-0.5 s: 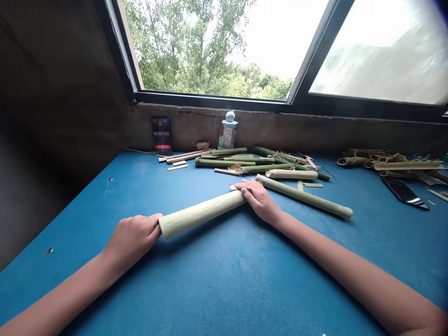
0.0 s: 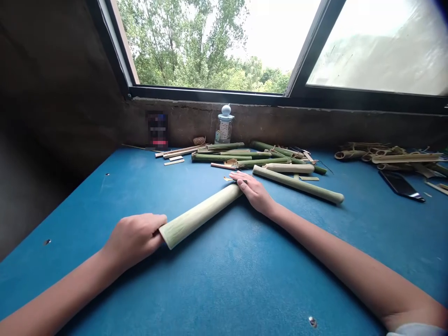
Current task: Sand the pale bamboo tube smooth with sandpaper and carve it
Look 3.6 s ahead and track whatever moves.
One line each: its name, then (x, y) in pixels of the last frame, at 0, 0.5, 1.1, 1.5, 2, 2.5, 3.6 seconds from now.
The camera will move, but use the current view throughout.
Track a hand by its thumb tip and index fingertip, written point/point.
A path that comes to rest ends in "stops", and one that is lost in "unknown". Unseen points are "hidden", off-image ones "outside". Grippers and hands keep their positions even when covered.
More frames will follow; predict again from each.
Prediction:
thick pale bamboo tube: (204, 212) (205, 209) (201, 220) (222, 230) (221, 225) (221, 218) (224, 196)
tan sandpaper piece: (233, 177) (242, 171) (214, 188) (226, 177) (217, 194) (216, 193) (204, 221)
left hand: (163, 228)/(160, 234) (164, 229)/(157, 241) (169, 240)/(161, 247) (189, 245)/(181, 250) (150, 138)/(149, 125) (149, 133)/(147, 116) (162, 145)/(154, 143)
right hand: (240, 178)/(229, 175) (246, 174)/(232, 173) (214, 199)/(201, 197) (226, 183)/(217, 186) (221, 212)/(207, 210) (221, 207)/(208, 207) (216, 235)/(200, 231)

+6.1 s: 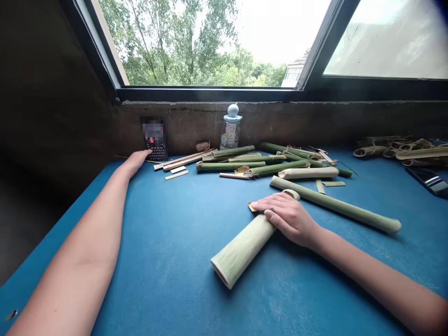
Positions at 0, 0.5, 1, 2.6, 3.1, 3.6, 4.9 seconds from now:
thick pale bamboo tube: (253, 238) (251, 236) (250, 243) (256, 253) (255, 259) (254, 241) (261, 234)
tan sandpaper piece: (260, 205) (261, 202) (249, 219) (246, 231) (243, 239) (251, 214) (248, 218)
right hand: (265, 215)/(250, 211) (265, 211)/(251, 209) (258, 236)/(240, 227) (260, 255)/(238, 239) (261, 265)/(236, 248) (260, 237)/(241, 226) (263, 244)/(240, 232)

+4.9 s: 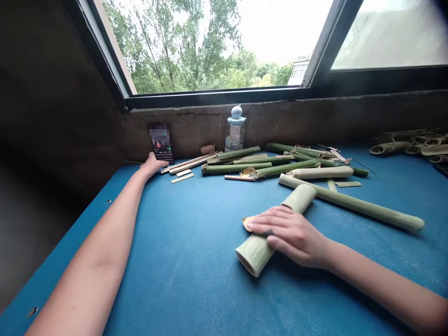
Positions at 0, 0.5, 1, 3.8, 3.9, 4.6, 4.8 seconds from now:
thick pale bamboo tube: (267, 239) (267, 243) (268, 245) (272, 239) (274, 232) (271, 238) (271, 238)
tan sandpaper piece: (253, 222) (255, 226) (253, 228) (263, 219) (270, 205) (262, 218) (263, 218)
right hand: (269, 249)/(245, 236) (271, 241)/(249, 229) (271, 249)/(248, 237) (276, 227)/(258, 223) (277, 220)/(260, 218) (275, 231)/(257, 225) (274, 238)/(254, 230)

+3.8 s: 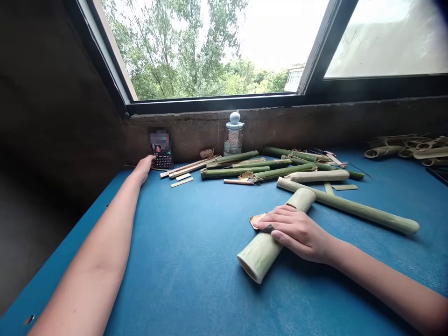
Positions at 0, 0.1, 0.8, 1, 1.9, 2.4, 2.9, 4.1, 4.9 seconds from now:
tan sandpaper piece: (261, 221) (268, 208) (261, 221) (261, 220) (261, 215) (255, 230) (274, 202) (268, 211) (261, 222)
right hand: (275, 229)/(256, 226) (275, 223)/(259, 221) (273, 233)/(255, 228) (272, 240)/(253, 233) (273, 235)/(255, 230) (271, 250)/(250, 240) (276, 218)/(263, 216) (278, 221)/(262, 218) (276, 232)/(258, 227)

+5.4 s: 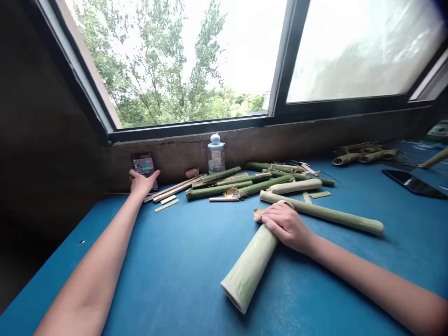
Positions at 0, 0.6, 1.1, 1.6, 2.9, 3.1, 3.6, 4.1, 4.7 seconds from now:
thick pale bamboo tube: (258, 252) (257, 248) (262, 251) (240, 299) (238, 303) (243, 282) (243, 285) (243, 288) (243, 291)
tan sandpaper piece: (262, 214) (264, 215) (273, 208) (240, 266) (232, 261) (249, 221) (247, 227) (243, 237) (248, 227)
left hand: (157, 170)/(133, 170) (180, 187)/(178, 189) (248, 319)/(241, 264) outside/(230, 324) (141, 176)/(142, 180) (135, 171)/(143, 178) (145, 193)/(143, 183) stops
right hand: (263, 216)/(255, 221) (269, 229)/(256, 221) (276, 209)/(266, 213) (254, 292)/(236, 283) (245, 301)/(227, 294) (253, 246)/(242, 239) (256, 243)/(244, 242) (256, 257)/(240, 253) (257, 250)/(245, 243)

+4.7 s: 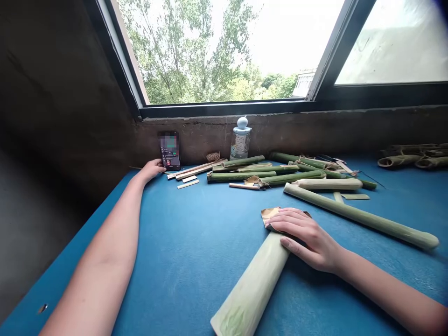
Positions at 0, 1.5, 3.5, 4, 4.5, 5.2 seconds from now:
thick pale bamboo tube: (262, 273) (267, 282) (269, 277) (273, 272) (268, 278) (264, 279)
tan sandpaper piece: (273, 217) (268, 232) (271, 228) (282, 215) (266, 233) (264, 245)
left hand: (169, 170)/(170, 163) (180, 166)/(165, 160) unknown
right hand: (281, 240)/(268, 231) (279, 258)/(262, 253) (284, 246)/(266, 236) (291, 227)/(275, 219) (282, 245)/(261, 232) (279, 266)/(255, 250)

